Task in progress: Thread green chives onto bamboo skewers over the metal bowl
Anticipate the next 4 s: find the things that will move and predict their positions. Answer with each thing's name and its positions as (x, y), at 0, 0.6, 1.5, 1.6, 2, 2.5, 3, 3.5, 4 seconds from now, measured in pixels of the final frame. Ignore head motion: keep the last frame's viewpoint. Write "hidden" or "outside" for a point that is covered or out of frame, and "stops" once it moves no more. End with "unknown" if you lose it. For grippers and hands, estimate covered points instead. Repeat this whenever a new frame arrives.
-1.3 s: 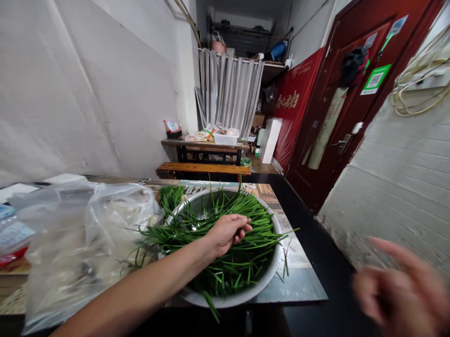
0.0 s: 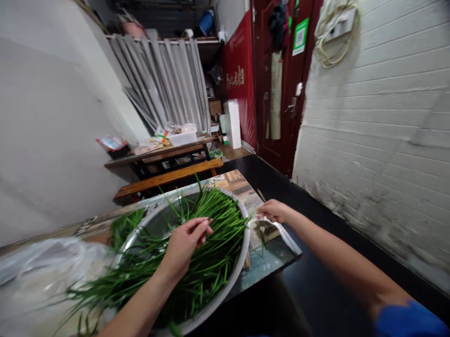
small bunch of green chives: (160, 253) (160, 249) (155, 258) (157, 259) (157, 263) stops

